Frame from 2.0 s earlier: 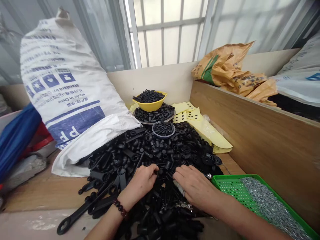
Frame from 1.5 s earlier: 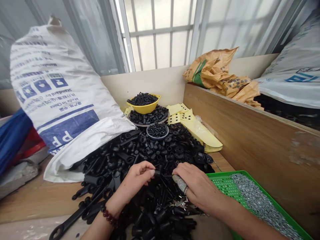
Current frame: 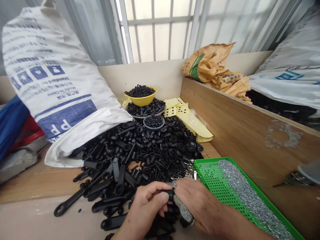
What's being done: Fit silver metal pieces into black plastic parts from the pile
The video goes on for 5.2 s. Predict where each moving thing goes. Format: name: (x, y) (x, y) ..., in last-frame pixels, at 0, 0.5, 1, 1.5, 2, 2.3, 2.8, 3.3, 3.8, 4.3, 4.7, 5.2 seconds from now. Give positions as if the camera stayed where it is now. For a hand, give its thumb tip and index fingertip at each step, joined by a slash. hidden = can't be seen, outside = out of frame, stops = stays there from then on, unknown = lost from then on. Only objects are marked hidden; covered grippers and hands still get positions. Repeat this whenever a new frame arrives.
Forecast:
left hand: (171, 193)/(174, 192) (165, 195)/(170, 187) (139, 165)/(147, 168) (136, 164)/(143, 167) (137, 161)/(142, 162) (145, 165)/(144, 160) (138, 162)/(144, 160) (153, 160)/(152, 159) (138, 162)/(143, 165) unknown
right hand: (180, 205)/(177, 209) (180, 197)/(179, 207) (212, 210)/(190, 208) (206, 204)/(190, 205) (186, 185)/(175, 187) (182, 184)/(173, 186) (177, 171)/(167, 172) (170, 163)/(168, 167) (173, 165)/(175, 166) (184, 168)/(180, 169) (185, 169)/(184, 170) (184, 169)/(185, 172)

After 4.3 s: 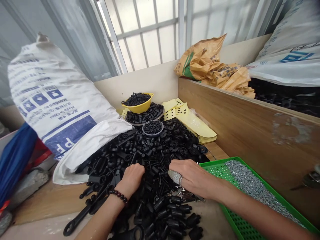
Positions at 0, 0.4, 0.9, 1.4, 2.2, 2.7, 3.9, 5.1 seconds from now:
right hand: (186, 177)/(181, 180) (187, 178)/(184, 180) (186, 178)/(186, 182) (188, 179)/(188, 183) (189, 183)/(188, 188) (187, 184)/(186, 191) (198, 181)/(200, 190) (198, 199)/(199, 208)

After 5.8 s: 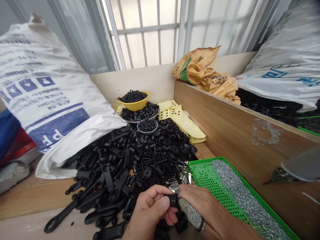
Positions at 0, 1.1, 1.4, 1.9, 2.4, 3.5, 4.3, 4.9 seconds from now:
black plastic cylindrical part: (172, 200) (171, 214) (169, 214) (168, 219) (167, 223) hidden hidden hidden
black plastic cylindrical part: hidden hidden hidden hidden hidden hidden (152, 170) (161, 184)
left hand: (170, 196)/(173, 195) (169, 219)/(173, 210) (167, 213)/(170, 210) (167, 219)/(171, 216) (166, 226)/(170, 219) (153, 175)/(158, 176) (151, 169)/(151, 165) (158, 183)/(158, 182)
right hand: (182, 209)/(179, 220) (178, 219)/(180, 229) (177, 234)/(174, 236) (173, 231)/(173, 236) (170, 229)/outside (173, 164)/(163, 165) (167, 175)/(160, 173) (174, 188)/(169, 191)

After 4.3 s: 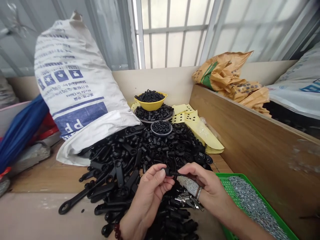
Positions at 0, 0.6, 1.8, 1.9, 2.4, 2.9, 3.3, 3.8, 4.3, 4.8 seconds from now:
black plastic cylindrical part: (169, 172) (177, 189) (178, 217) (177, 217) (179, 217) (174, 216) (169, 204) (168, 197) hidden hidden
left hand: (169, 172)/(167, 167) (176, 187)/(174, 186) (174, 214)/(175, 215) (175, 214)/(175, 214) (184, 222)/(180, 219) unknown
right hand: (185, 180)/(178, 177) (190, 196)/(184, 198) unknown

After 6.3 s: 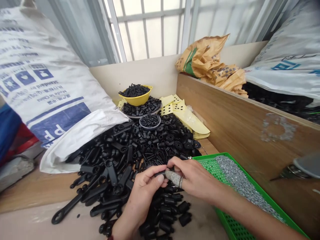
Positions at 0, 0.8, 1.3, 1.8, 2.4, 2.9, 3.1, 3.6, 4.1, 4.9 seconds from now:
black plastic cylindrical part: (161, 175) (166, 184) (167, 189) (164, 189) (165, 193) (164, 194) (166, 199) hidden hidden hidden
left hand: (167, 176)/(167, 167) (165, 182)/(168, 179) (169, 188)/(171, 187) (168, 191)/(169, 185) (166, 194)/(171, 190) (164, 197)/(171, 193) (162, 204)/(171, 197) (133, 167)/(140, 169) (136, 167)/(139, 170) (124, 164)/(127, 166)
right hand: (173, 174)/(169, 174) (177, 190)/(174, 197) (175, 191)/(181, 202) (179, 199)/(177, 204) (175, 202)/(172, 210) (173, 194)/(176, 206) (169, 194)/(173, 209) (170, 175)/(164, 180) (155, 162)/(148, 165) (144, 175)/(142, 175)

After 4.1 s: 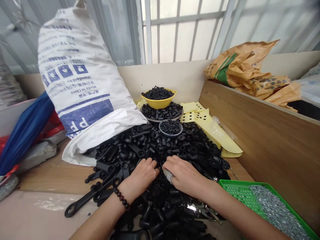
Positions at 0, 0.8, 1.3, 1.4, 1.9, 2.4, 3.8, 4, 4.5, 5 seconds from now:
black plastic cylindrical part: hidden (147, 167) (158, 181) (163, 182) (178, 190) (185, 223) (178, 236) (170, 220) hidden hidden
left hand: (152, 173)/(155, 177) (141, 169)/(144, 172) (152, 187)/(152, 188) (158, 189)/(159, 189) (178, 196)/(182, 194) (195, 234)/(195, 229) outside/(183, 236) (169, 225)/(176, 217) (160, 202)/(166, 196) unknown
right hand: (175, 174)/(167, 175) (160, 185)/(157, 183) (173, 176)/(168, 179) (172, 180)/(167, 180) (191, 187)/(181, 187) outside/(195, 229) outside (183, 221)/(182, 230) (171, 180)/(164, 180) (177, 168)/(172, 169)

